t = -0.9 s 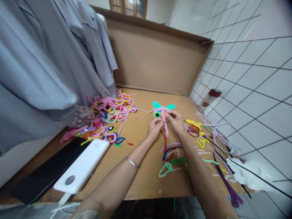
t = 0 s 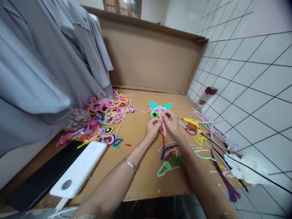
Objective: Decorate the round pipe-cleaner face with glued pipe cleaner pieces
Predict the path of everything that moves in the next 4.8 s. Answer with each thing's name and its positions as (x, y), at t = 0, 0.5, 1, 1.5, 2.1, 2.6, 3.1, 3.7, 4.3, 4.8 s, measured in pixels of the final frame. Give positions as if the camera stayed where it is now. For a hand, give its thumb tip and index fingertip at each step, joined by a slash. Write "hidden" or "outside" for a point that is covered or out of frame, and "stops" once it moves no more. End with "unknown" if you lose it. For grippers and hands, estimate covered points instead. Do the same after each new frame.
folded pink pipe cleaner piece: (162, 122) (162, 121) (154, 121) (148, 124) (146, 121) (144, 117) (144, 113) (149, 118) (155, 109) (159, 111)
left hand: (164, 120)/(161, 123) (159, 117)/(159, 121) (151, 112)/(150, 120) (142, 110)/(143, 117) (140, 110)/(141, 115) (140, 107)/(141, 111) (135, 104)/(137, 110) (148, 100)/(149, 102) (155, 95)/(155, 94) (154, 104)/(161, 105)
right hand: (162, 113)/(162, 117) (160, 115)/(160, 118) (153, 122)/(154, 124) (151, 131)/(151, 135) unknown

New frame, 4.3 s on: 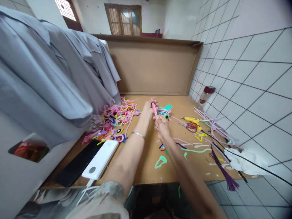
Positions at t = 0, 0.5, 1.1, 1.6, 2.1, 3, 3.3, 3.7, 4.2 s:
folded pink pipe cleaner piece: (155, 110) (158, 111) (158, 117) (157, 120) (157, 124) (144, 109) (154, 115) (157, 118) (156, 120)
left hand: (155, 98)/(155, 98) (154, 106)/(161, 107) (158, 110)/(159, 112) (158, 112)/(156, 113) (158, 108)/(157, 114) (149, 96)/(149, 103) (150, 96)/(150, 103) (155, 100)/(156, 108) (156, 102)/(155, 109)
right hand: (155, 114)/(155, 119) (159, 119)/(157, 122) (159, 125)/(158, 130) (157, 127)/(156, 131) (158, 132)/(157, 135) (158, 136)/(155, 142) (169, 128)/(160, 131) (159, 129)/(160, 137) (158, 129)/(159, 140)

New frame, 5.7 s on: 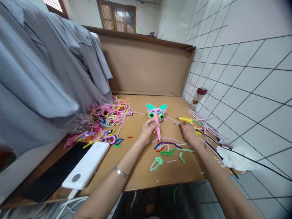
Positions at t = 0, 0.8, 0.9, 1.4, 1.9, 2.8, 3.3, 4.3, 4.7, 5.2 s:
red-handled scissors: (181, 124) (182, 122) (182, 122) (171, 129) (168, 127) (168, 127) (166, 128) (180, 124) (184, 127) (183, 130)
left hand: (161, 123)/(159, 122) (159, 124)/(155, 125) (159, 124)/(154, 125) (162, 126)/(157, 126) (165, 129)/(159, 129) (163, 128)/(160, 128) (163, 128)/(160, 128) (162, 127)/(158, 126) (158, 123)/(157, 126) (156, 122)/(155, 126)
right hand: (183, 127)/(181, 126) (183, 125)/(181, 120) (183, 124)/(181, 119) (169, 132)/(168, 124) (166, 130)/(165, 122) (167, 128)/(166, 125) (164, 130)/(164, 124) (180, 127)/(181, 123) (185, 130)/(185, 131) (161, 128)/(161, 137)

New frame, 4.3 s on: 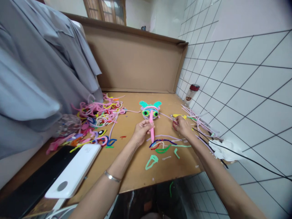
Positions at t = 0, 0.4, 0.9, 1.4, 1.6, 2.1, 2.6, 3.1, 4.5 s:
folded pink pipe cleaner piece: (152, 127) (152, 127) (151, 124) (144, 126) (143, 128) (149, 125) (149, 127) (151, 129) (152, 126)
red-handled scissors: (174, 120) (178, 123) (177, 126) (177, 126) (177, 126) (177, 126) (177, 123) (178, 121) (154, 128)
left hand: (156, 125)/(153, 124) (152, 120)/(152, 123) (151, 120)/(150, 124) (141, 114)/(142, 118) (140, 114)/(141, 120) (146, 117)/(144, 119) (146, 118)/(144, 120) (149, 120)/(147, 120) (149, 121)/(147, 120)
right hand: (175, 123)/(176, 120) (180, 126)/(180, 127) (155, 125)/(156, 134) (147, 133)/(147, 137) (146, 135)/(146, 139) (154, 132)/(151, 137) (179, 127)/(178, 127) (174, 122)/(175, 118) (156, 130)/(156, 125)

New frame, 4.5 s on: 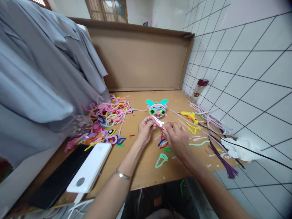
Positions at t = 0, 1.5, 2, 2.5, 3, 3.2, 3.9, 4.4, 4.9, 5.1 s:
folded pink pipe cleaner piece: (159, 125) (159, 124) (160, 124) (161, 125) (161, 126) (161, 126) (164, 131) (164, 128) stops
left hand: (157, 120)/(154, 119) (157, 120)/(154, 119) (158, 121)/(155, 120) (158, 120)/(155, 120) (158, 120)/(155, 120) (159, 121)/(156, 120) (157, 118)/(156, 121) (159, 119)/(157, 121) (161, 121)/(158, 123) (161, 122)/(158, 123)

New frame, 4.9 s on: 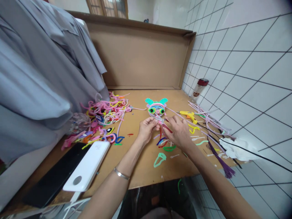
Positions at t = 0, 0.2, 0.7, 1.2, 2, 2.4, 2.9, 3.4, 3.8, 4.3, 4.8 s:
folded pink pipe cleaner piece: (163, 128) (163, 128) (164, 128) (164, 129) (164, 127) (163, 126) (168, 130) (164, 128) (165, 127) (164, 127) (167, 134)
red-handled scissors: (165, 125) (164, 125) (165, 125) (165, 126) (166, 126) (166, 125) (176, 124) (167, 126) (168, 127) (167, 128) (171, 127)
right hand: (164, 126)/(164, 120) (163, 127)/(163, 119) (164, 127)/(164, 120) (164, 128)/(163, 123) (164, 128)/(165, 122) (165, 128)/(164, 124) (173, 127)/(174, 120) (166, 127)/(166, 122) (167, 128)/(167, 123) (167, 130)/(165, 126) (168, 129)/(164, 125)

